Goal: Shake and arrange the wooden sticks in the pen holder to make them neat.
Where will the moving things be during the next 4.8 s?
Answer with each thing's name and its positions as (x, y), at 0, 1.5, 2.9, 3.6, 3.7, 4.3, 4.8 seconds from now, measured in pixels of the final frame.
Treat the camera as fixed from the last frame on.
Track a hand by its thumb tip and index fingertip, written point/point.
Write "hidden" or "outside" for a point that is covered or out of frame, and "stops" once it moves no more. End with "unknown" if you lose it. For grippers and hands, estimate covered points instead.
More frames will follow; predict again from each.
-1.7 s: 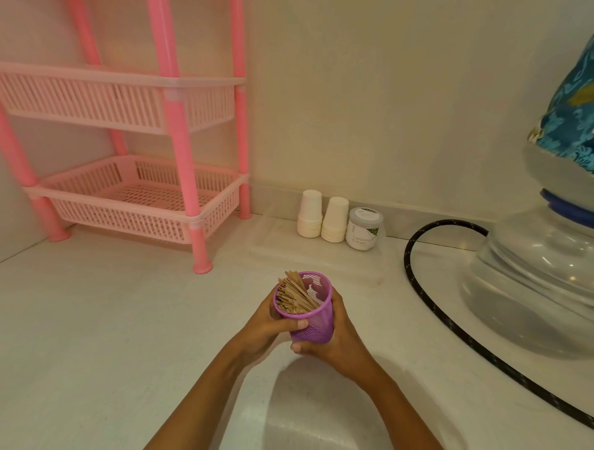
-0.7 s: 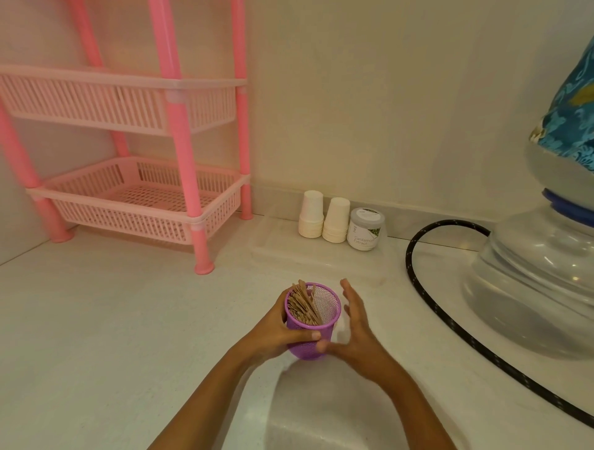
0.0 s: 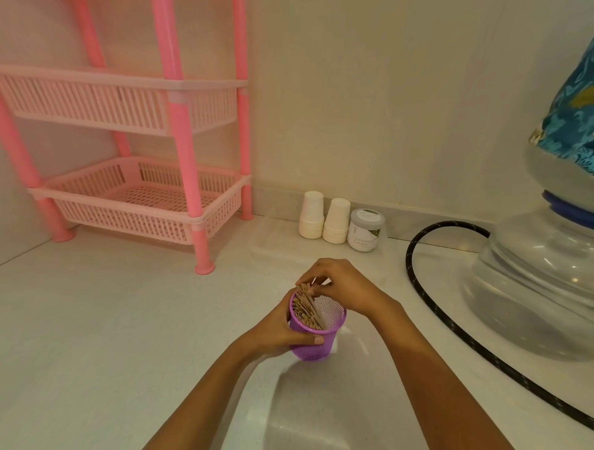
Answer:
purple mesh pen holder: (316, 325) (316, 308) (323, 306) (316, 319) (319, 316) (316, 314) (312, 316)
bunch of wooden sticks: (307, 309) (307, 295) (317, 295) (311, 304) (313, 300) (310, 300) (308, 302)
left hand: (324, 340)/(317, 293) (321, 329)/(317, 280) (334, 320)/(317, 264) (324, 338)/(305, 276) (324, 337)/(305, 276) (323, 333)/(313, 282) (324, 330)/(314, 285)
right hand: (310, 291)/(295, 282) (305, 344)/(316, 280) (302, 325)/(332, 276) (347, 312)/(353, 293) unknown

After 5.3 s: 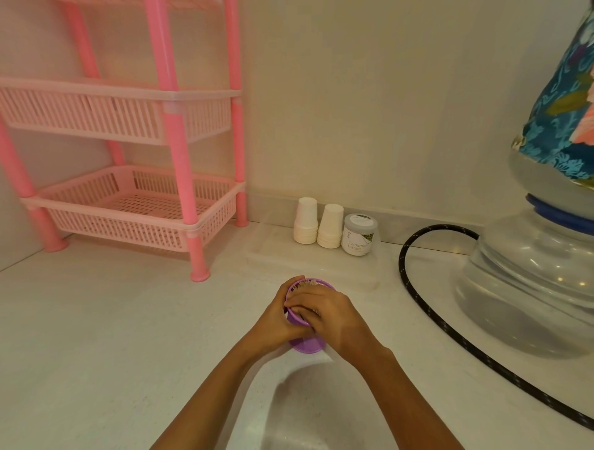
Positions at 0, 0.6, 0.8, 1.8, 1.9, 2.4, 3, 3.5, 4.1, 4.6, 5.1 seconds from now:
purple mesh pen holder: (308, 318) (309, 315) (313, 319) (308, 319) (308, 318) (306, 318) (302, 299) (300, 292) (287, 230) (276, 236) (275, 240)
bunch of wooden sticks: (303, 302) (304, 300) (309, 303) (303, 302) (303, 300) (300, 302) (298, 285) (296, 277) (284, 216) (275, 225) (273, 231)
left hand: (320, 329)/(308, 286) (318, 329)/(306, 276) (321, 334)/(312, 282) (318, 332)/(306, 283) (319, 330)/(306, 282) (315, 338)/(301, 284) (312, 313)/(297, 270) (309, 299)/(294, 264) (296, 233)/(285, 209) (281, 243)/(270, 218) (275, 249)/(267, 225)
right hand: (295, 307)/(285, 293) (333, 280)/(320, 265) (325, 287)/(314, 270) (296, 348)/(312, 294) (295, 343)/(313, 291) (295, 336)/(312, 290) (287, 305)/(311, 272) (284, 307)/(329, 263) (278, 238)/(293, 208) (266, 243)/(279, 219) (265, 249)/(278, 225)

